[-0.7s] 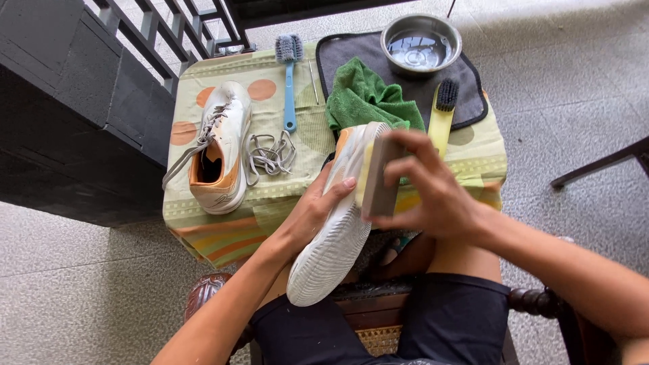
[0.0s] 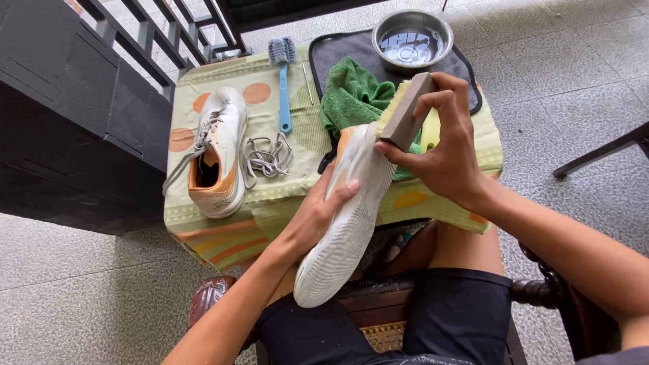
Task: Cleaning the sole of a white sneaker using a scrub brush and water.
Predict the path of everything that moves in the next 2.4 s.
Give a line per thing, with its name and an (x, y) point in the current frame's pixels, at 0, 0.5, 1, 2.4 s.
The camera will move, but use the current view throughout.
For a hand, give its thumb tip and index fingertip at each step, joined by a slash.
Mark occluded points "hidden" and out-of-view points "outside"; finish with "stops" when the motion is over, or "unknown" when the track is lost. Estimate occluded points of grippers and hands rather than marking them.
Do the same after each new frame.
white sneaker with orange heel: (348, 216) (338, 209) (334, 194) (343, 211)
wooden scrub brush with yellow bristles: (406, 112) (378, 155) (350, 212) (371, 186)
left hand: (354, 182)/(354, 156) (339, 170)/(342, 147) (328, 161)/(325, 143) (346, 174)/(351, 149)
right hand: (375, 159)/(409, 120) (361, 201)/(386, 158) (345, 245)/(361, 200) (359, 221)/(378, 176)

